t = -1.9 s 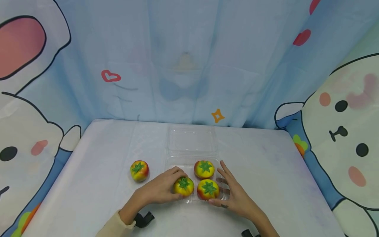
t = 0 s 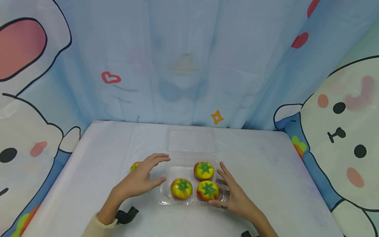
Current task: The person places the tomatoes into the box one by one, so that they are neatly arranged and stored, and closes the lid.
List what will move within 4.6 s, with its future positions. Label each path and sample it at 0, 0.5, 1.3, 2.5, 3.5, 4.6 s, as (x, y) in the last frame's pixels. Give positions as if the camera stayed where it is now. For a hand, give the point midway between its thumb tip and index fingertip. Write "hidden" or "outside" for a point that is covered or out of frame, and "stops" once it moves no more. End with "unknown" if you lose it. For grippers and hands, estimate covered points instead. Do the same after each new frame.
left hand: (179, 167) (162, 165) (152, 168) stops

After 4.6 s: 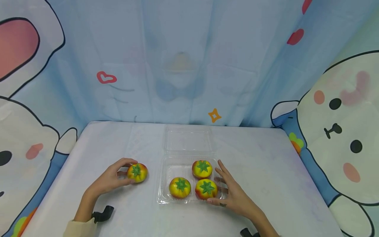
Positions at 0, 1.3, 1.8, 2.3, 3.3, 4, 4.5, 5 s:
yellow-red tomato with green top: (137, 173) (143, 163) (150, 161) (163, 163) (177, 165) (178, 167) stops
left hand: (148, 170) (153, 161) (159, 158) (172, 161) (187, 163) (189, 164) stops

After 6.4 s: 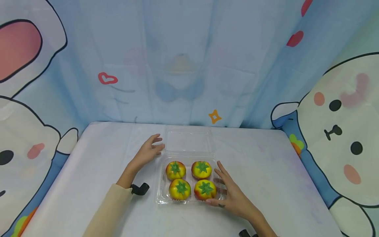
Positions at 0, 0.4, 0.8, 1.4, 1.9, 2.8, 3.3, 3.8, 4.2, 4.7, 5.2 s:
left hand: (173, 139) (175, 136) (177, 138) (177, 134) (176, 133) (169, 169) (171, 185) (174, 194) (173, 198) stops

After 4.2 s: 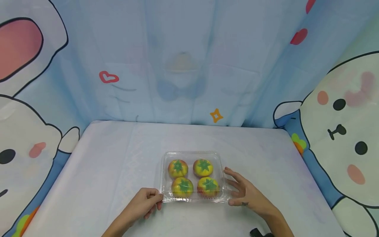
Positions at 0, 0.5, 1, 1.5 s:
right hand: (232, 180) (235, 201) stops

